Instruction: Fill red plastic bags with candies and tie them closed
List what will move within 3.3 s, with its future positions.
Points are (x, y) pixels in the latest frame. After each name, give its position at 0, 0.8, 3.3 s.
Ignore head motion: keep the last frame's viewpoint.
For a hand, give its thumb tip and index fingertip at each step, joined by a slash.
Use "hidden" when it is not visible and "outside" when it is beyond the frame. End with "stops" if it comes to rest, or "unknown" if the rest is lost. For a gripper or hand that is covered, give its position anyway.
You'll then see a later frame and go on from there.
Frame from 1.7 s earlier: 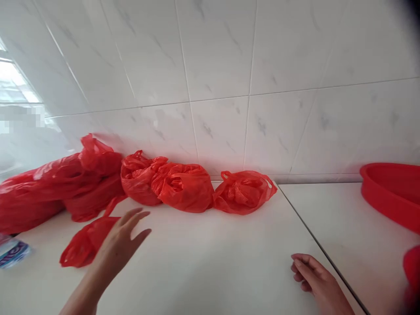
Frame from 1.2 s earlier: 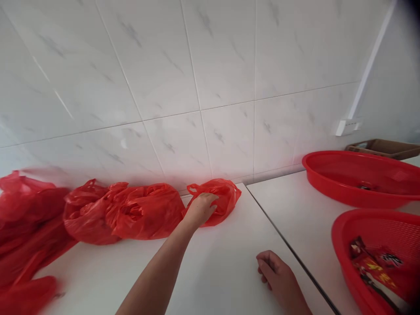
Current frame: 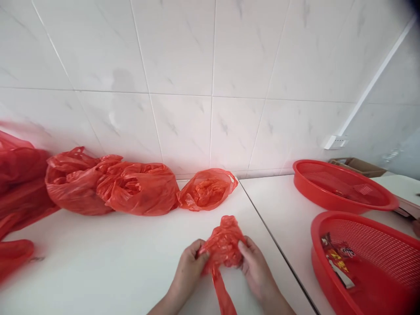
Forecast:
red plastic bag with a long loose handle: (223, 247) (218, 241) (227, 305)
left hand: (211, 248)/(208, 252) (192, 232)/(193, 239) (209, 288)/(215, 293)
right hand: (240, 240)/(237, 243) (230, 252)/(233, 227) (234, 271)/(219, 266)

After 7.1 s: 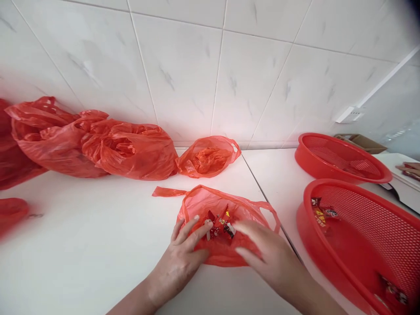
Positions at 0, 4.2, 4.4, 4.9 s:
red plastic bag with a long loose handle: (223, 225) (235, 211) (230, 214) (224, 220)
handful of wrapped candies: (220, 226) (239, 206) (236, 228) hidden
left hand: (200, 250)/(204, 257) (173, 214)/(178, 218) (170, 216)/(160, 219) (147, 252)/(152, 232)
right hand: (248, 244)/(237, 226) (303, 178)/(296, 174) (307, 164)/(302, 165) unknown

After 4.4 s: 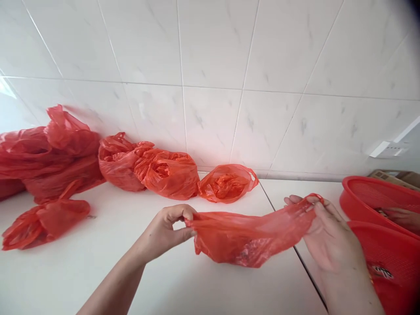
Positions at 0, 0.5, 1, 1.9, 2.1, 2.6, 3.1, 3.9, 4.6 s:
red plastic bag with a long loose handle: (246, 236) (239, 243) (234, 248) (227, 245) (226, 250) (219, 253) (224, 253) stops
left hand: (196, 228)/(188, 230) (170, 262)/(174, 245) (215, 228)/(224, 226) (212, 217)/(212, 211) (214, 219)/(214, 208) (215, 214)/(214, 190) (221, 217)/(234, 224) (227, 231)/(227, 234) (223, 228)/(224, 236)

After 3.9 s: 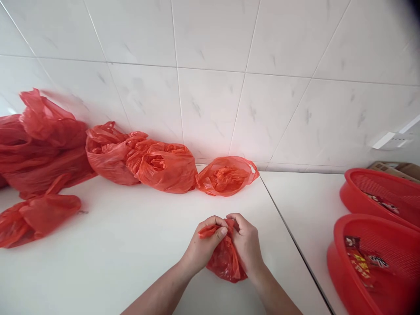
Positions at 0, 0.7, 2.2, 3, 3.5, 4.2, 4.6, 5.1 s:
red plastic bag with a long loose handle: (226, 254) (225, 253) (231, 251) (230, 237) (209, 233) (74, 215) stops
red plastic bag: hidden hidden hidden hidden hidden (231, 178) (231, 176) (224, 166)
left hand: (227, 228)/(227, 231) (223, 225)/(223, 232) (218, 233)/(227, 231) (206, 258)/(202, 227) (196, 247)/(204, 242) (206, 195)/(211, 179) (220, 162)/(220, 161) (214, 147)/(213, 140)
right hand: (228, 228)/(226, 224) (225, 230)/(223, 219) (241, 220)/(238, 214) (262, 207)/(255, 206) (258, 213)/(256, 209) (248, 209)/(245, 210) (231, 188)/(230, 177) (242, 175)/(236, 172)

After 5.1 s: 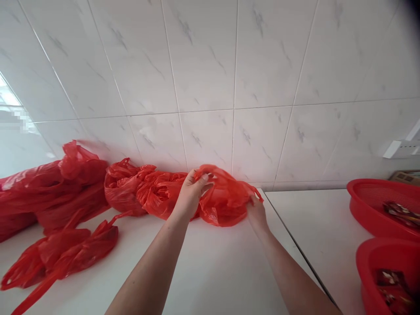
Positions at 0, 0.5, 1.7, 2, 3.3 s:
red plastic bag: (222, 192) (250, 220) (233, 308) outside (237, 300)
left hand: (209, 177)/(209, 170) (238, 227)/(225, 199) outside (203, 289)/(219, 275) outside
right hand: (244, 199)/(239, 196) (256, 232)/(245, 224) unknown

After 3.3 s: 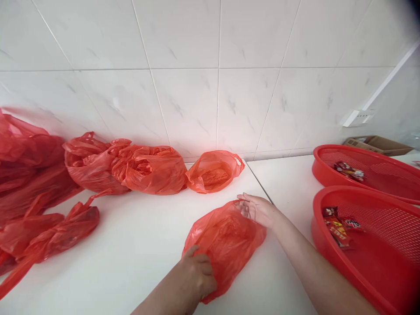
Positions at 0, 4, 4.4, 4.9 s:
red plastic bag: (224, 245) (234, 246) (232, 247) (231, 248)
small dark red wrapped candies: (330, 212) (317, 219) (341, 202) (234, 242)
left hand: (205, 286)/(204, 303) (206, 244)/(201, 224) (205, 246)/(200, 224) (206, 251)/(203, 225)
right hand: (241, 195)/(236, 198) (317, 225)/(317, 226) (340, 205)/(342, 210) (237, 246)/(231, 241)

